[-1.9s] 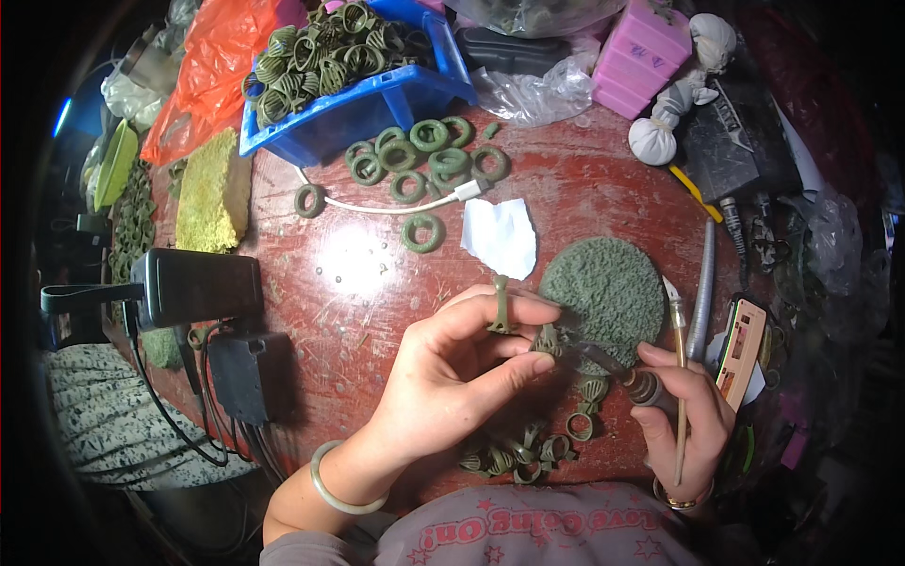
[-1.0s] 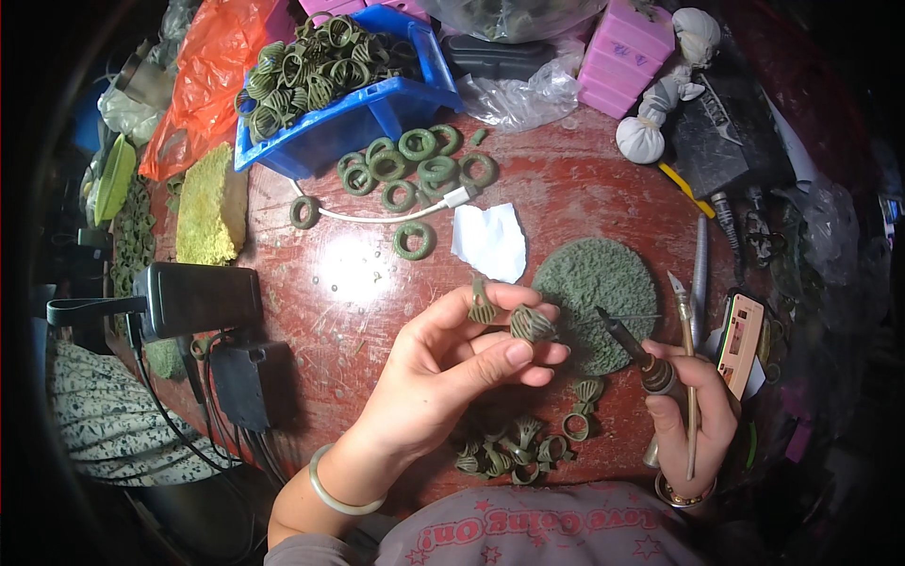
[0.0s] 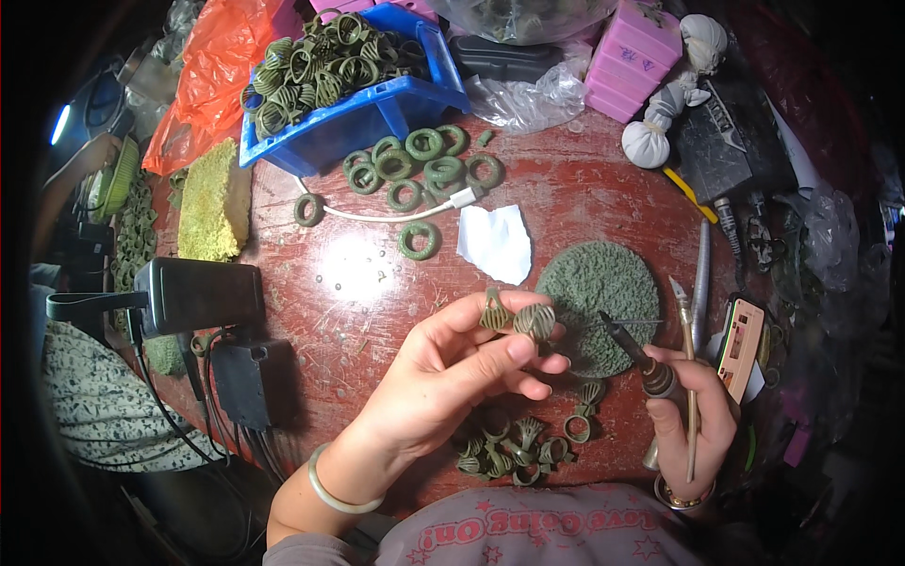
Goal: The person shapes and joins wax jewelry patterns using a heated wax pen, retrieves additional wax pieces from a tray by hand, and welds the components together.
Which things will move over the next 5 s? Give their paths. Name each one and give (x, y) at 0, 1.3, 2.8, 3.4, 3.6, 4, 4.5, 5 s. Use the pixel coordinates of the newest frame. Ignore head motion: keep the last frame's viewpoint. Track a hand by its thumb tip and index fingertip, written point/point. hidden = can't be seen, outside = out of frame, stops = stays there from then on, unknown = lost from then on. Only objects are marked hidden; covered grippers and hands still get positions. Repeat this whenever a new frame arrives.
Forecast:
heated wax pen: (653, 375) (639, 384) (649, 373) (646, 380) (645, 380) (645, 369) (665, 363) (671, 346)
wooden-handled carving knife: (692, 378) (683, 381) (691, 377) (688, 380) (687, 381) (684, 374) (692, 353) (695, 321)
bunch of green wax ring patterns: (518, 318) (521, 326) (544, 387) (516, 325) (511, 322) (511, 316) (509, 295) (503, 281)
left hand: (517, 336)/(536, 299) (537, 367)/(547, 342) (536, 437)/(534, 407) (527, 369)/(540, 329) (520, 362)/(533, 329) (522, 361)/(528, 332) (509, 324)/(520, 293) (530, 333)/(536, 281)
right hand: (637, 405)/(666, 364) (622, 414)/(656, 371) (632, 405)/(667, 364) (629, 409)/(662, 367) (627, 409)/(661, 367) (635, 399)/(658, 366) (657, 384)/(663, 352) (660, 375)/(675, 347)

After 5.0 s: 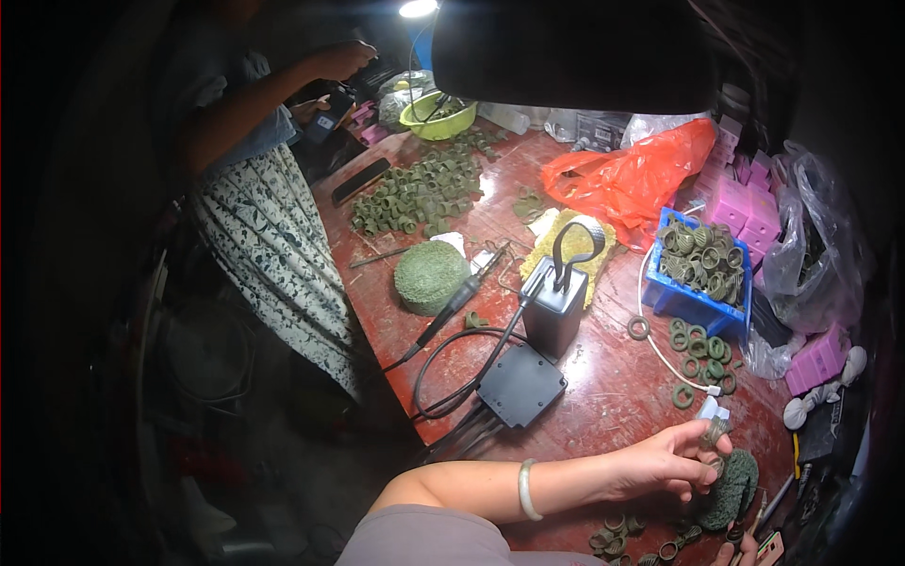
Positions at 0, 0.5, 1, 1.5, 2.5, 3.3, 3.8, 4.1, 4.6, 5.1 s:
bunch of green wax ring patterns: (714, 441) (715, 460) (707, 470) stops
left hand: (713, 472)/(723, 451) (712, 478)/(725, 466) (703, 494)/(718, 478) (700, 503)/(713, 487) (700, 502)/(714, 485) (705, 504)/(715, 487) (705, 502)/(715, 483) stops

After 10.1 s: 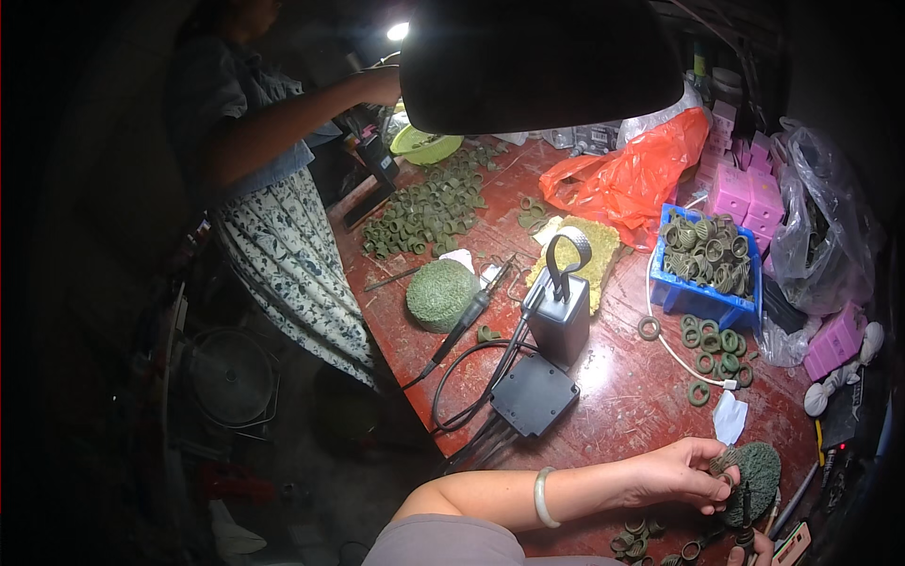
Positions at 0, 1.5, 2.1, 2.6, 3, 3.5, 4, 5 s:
heated wax pen: (745, 536) (736, 539) outside (784, 533) (783, 527) (784, 524) (789, 529) (771, 533)
wooden-handled carving knife: (769, 525) (753, 547) (774, 559) (807, 541) (804, 537) (803, 535) hidden (804, 536)
bunch of green wax ring patterns: (723, 467) (717, 465) (718, 489) (714, 465) (714, 464) (715, 463) (716, 466) (716, 475)
left hand: (724, 492)/(734, 477) (707, 490)/(726, 463) (705, 514)/(726, 491) (709, 476)/(723, 458) (710, 477)/(723, 458) (711, 473)/(723, 457) (714, 476)/(727, 463) (716, 483)/(726, 472)
right hand: (733, 549)/(747, 532) (718, 550)/(744, 538) (748, 562)/(768, 544) (774, 555)/(800, 535) (779, 550)/(803, 526) (781, 549)/(801, 528) (783, 552)/(813, 524) (764, 556)/(797, 526)

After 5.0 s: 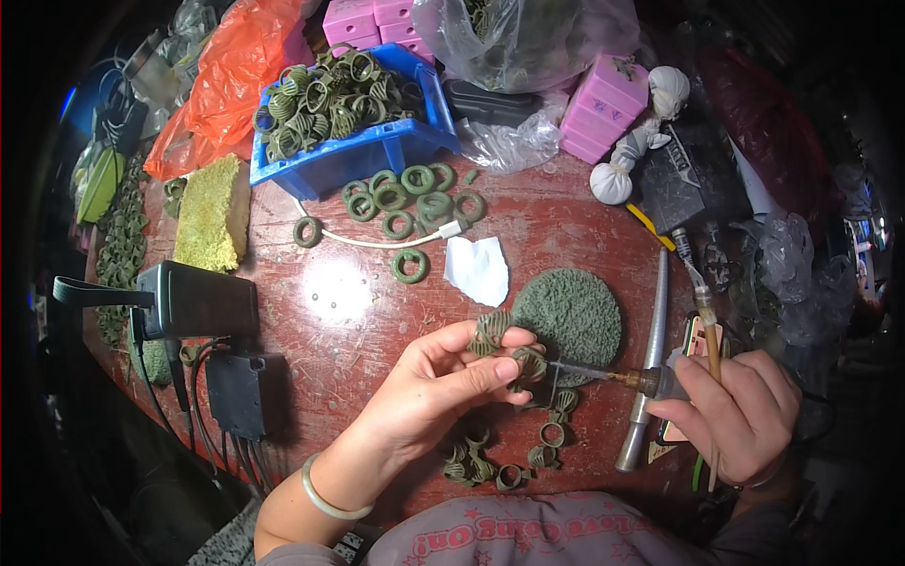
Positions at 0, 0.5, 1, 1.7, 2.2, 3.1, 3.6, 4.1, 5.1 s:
heated wax pen: (652, 382) (652, 380) (650, 385) (651, 383) (662, 380) (684, 377) (662, 385) stops
wooden-handled carving knife: (714, 368) (715, 367) (713, 370) (714, 370) (724, 366) (735, 372) (710, 391) (707, 391) (710, 383)
bunch of green wax ring patterns: (506, 348) (507, 348) (508, 347) (508, 348) (508, 348) (476, 328) (471, 332) (480, 352) (490, 369)
left hand: (509, 363)/(523, 334) (511, 362)/(524, 333) (511, 362)/(524, 333) (511, 365)/(524, 333) (510, 366)/(524, 334) (491, 354)/(496, 325) (477, 345)/(462, 352) (487, 373)/(487, 360) (484, 417)/(490, 374)
right hand: (664, 407)/(690, 363) (664, 405)/(692, 361) (664, 410)/(690, 364) (663, 409)/(689, 363) (668, 407)/(698, 361) (676, 403)/(714, 363) (654, 412)/(687, 376) stops

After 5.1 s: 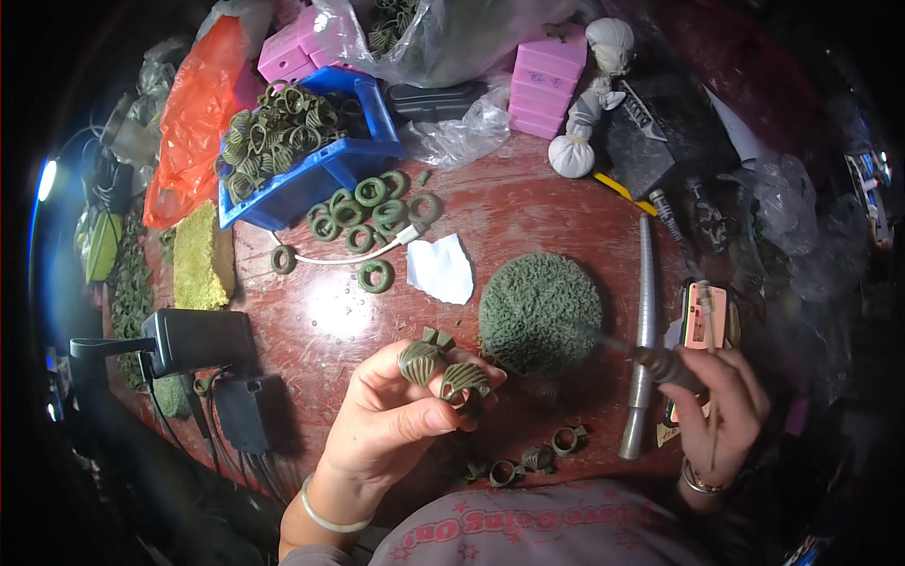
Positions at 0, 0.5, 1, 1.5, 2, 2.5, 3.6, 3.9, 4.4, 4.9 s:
heated wax pen: (662, 364) (675, 351) (690, 342) (692, 370) (678, 377) (643, 393) (716, 405) (736, 408) (721, 426) (724, 420)
wooden-handled carving knife: (711, 359) (729, 346) (744, 326) (762, 358) (743, 365) (713, 378) (735, 394) (741, 399) (663, 404) (674, 407)
bunch of green wax ring patterns: (444, 372) (474, 358) (482, 359) (482, 361) (477, 361) (485, 368) (521, 342) (458, 357) (494, 370) (505, 375)
left hand: (440, 421)/(446, 377) (486, 404)/(495, 340) (491, 403)/(499, 343) (491, 415)/(498, 350) (496, 411)/(491, 351) (496, 414)/(502, 354) (542, 379)/(537, 311) (474, 406)/(476, 342) (498, 415)/(514, 359) (509, 411)/(529, 359)
right hand: (664, 392)/(687, 351) (687, 375)/(711, 337) (694, 373)/(711, 331) (686, 403)/(728, 349) (672, 411)/(714, 357) (641, 425)/(681, 372) unknown

